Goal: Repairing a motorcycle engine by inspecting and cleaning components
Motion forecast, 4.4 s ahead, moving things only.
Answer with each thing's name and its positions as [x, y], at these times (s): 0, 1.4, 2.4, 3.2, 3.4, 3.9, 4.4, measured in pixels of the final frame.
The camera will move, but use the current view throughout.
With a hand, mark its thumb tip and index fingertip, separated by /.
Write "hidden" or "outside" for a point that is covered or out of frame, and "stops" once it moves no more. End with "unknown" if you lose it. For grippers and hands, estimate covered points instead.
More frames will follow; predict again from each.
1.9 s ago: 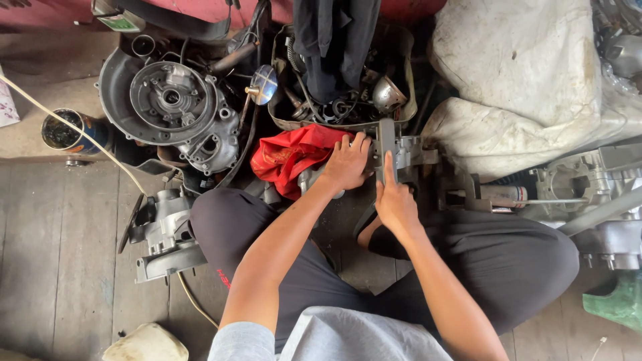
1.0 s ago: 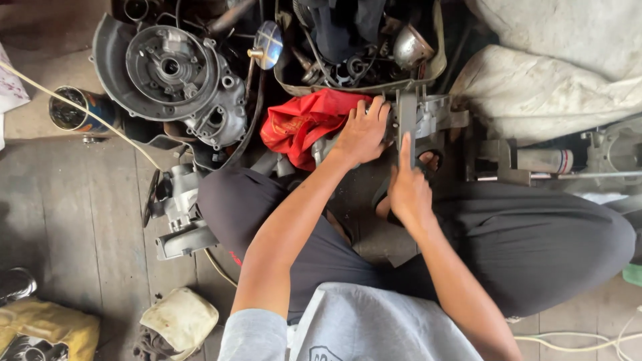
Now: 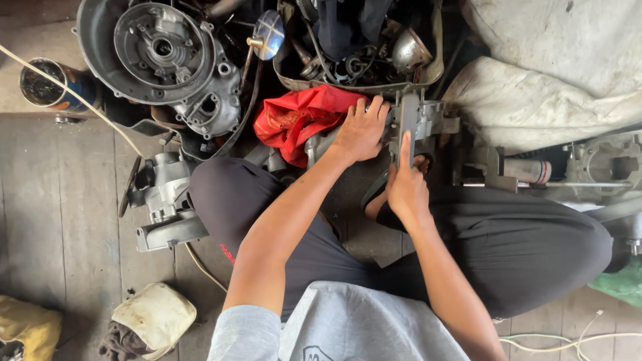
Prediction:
flat metal file: [408, 125] [411, 118] [431, 137] [437, 113] [439, 101] [441, 104] [434, 128]
right hand: [390, 167]/[407, 134] [393, 155]/[411, 122] [417, 160]/[435, 138] [433, 130]/[435, 116] [440, 118]/[441, 103] [434, 122]/[439, 105] [429, 146]/[435, 130]

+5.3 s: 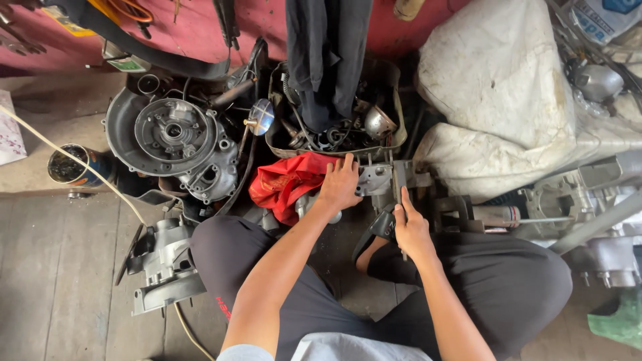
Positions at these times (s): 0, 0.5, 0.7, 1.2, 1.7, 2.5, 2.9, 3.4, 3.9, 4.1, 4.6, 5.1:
right hand: [399, 208]/[402, 190] [401, 198]/[406, 184] [403, 194]/[406, 181] [401, 203]/[403, 191] [403, 204]/[406, 191] [402, 200]/[406, 188] [403, 197]/[407, 185] [402, 196]/[406, 183] [400, 205]/[403, 192] [402, 195]/[408, 181] [401, 199]/[405, 187] [400, 206]/[403, 192]

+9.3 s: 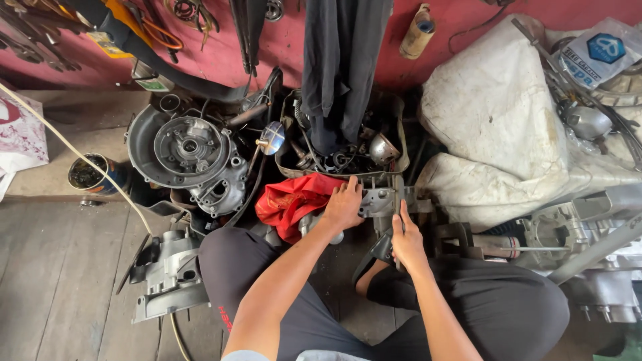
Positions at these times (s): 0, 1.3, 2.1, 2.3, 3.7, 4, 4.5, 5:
flat metal file: [399, 201] [400, 214] [398, 199] [400, 198] [400, 205] [401, 204] [404, 196] [403, 203]
right hand: [397, 218]/[402, 205] [398, 232]/[403, 217] [397, 217]/[403, 202] [397, 216]/[404, 201] [393, 225]/[402, 207] [395, 226]/[404, 209] [396, 217]/[406, 199] [399, 225]/[404, 209]

